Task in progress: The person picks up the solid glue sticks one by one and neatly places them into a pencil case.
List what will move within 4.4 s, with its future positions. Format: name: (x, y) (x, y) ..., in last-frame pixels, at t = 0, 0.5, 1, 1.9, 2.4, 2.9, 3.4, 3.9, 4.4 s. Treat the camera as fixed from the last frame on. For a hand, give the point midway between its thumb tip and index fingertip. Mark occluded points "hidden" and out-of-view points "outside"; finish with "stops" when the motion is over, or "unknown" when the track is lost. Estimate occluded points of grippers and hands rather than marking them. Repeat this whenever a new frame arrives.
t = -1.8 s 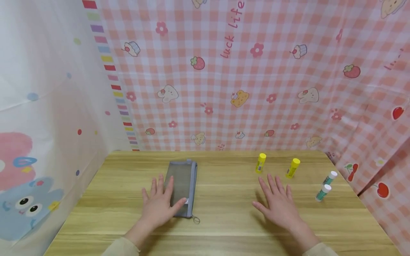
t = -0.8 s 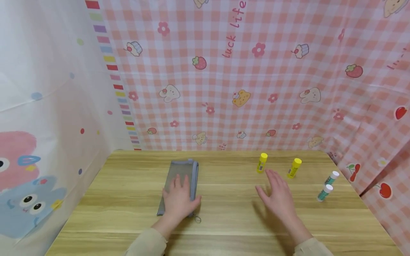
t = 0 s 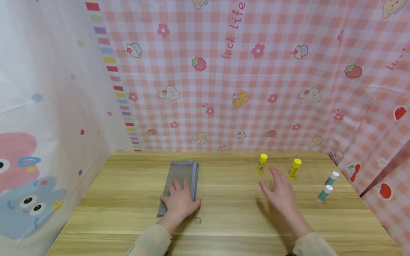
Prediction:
yellow glue stick: (262, 164) (262, 164) (262, 164) (262, 164) (262, 164) (261, 164) (261, 164) (253, 165) (240, 168)
right hand: (262, 172) (264, 170) (266, 165) (264, 162) (262, 160) (261, 159) (260, 159) (252, 159) (240, 162)

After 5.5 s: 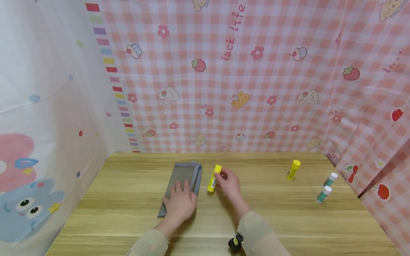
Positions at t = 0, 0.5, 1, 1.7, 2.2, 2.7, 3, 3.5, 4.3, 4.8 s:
yellow glue stick: (215, 178) (208, 181) (201, 184) (197, 185) (196, 185) (179, 181) stops
right hand: (215, 171) (208, 173) (200, 176) (197, 178) (196, 179) (197, 179) (199, 178) (208, 177) (229, 172) (242, 170)

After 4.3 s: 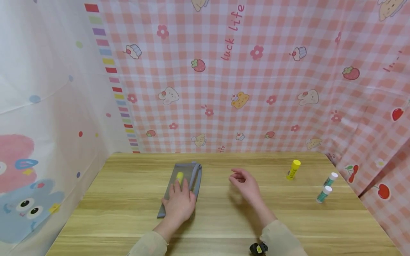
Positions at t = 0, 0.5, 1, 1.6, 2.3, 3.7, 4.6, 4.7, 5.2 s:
right hand: (229, 172) (242, 170) (258, 170) (276, 167) (294, 164) (292, 164) (292, 164) (292, 164) (286, 163)

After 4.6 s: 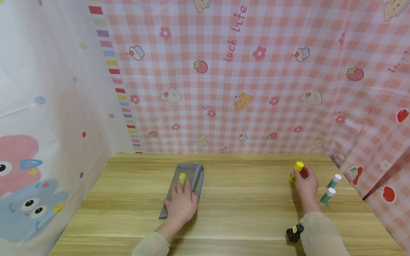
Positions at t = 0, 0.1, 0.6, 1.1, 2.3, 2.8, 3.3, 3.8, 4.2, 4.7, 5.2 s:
yellow glue stick: (296, 171) (295, 172) (289, 171) (281, 169) (255, 171) (241, 173) (231, 177) (222, 184) (214, 185) (206, 185) (202, 187)
right hand: (294, 165) (294, 165) (289, 164) (279, 162) (254, 164) (240, 166) (230, 170) (221, 174) (214, 175) (206, 176) (201, 178)

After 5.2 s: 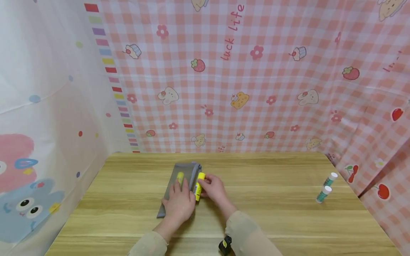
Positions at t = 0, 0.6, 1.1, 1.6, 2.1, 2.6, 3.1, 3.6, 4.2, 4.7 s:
yellow glue stick: (199, 186) (197, 188) (185, 181) stops
right hand: (199, 177) (197, 179) (196, 179) (198, 179) (203, 179) (211, 178) (230, 175) (249, 175) (271, 176) (287, 178)

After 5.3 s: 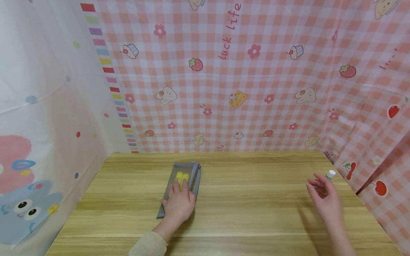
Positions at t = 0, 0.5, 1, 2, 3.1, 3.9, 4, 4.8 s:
green glue stick with white cap: (322, 192) (322, 192) (322, 192) (322, 192) (322, 192) (314, 189) (312, 187) (285, 181)
right hand: (305, 177) (319, 179) (325, 182) (321, 184) (317, 185) (310, 182) (308, 181) (281, 174)

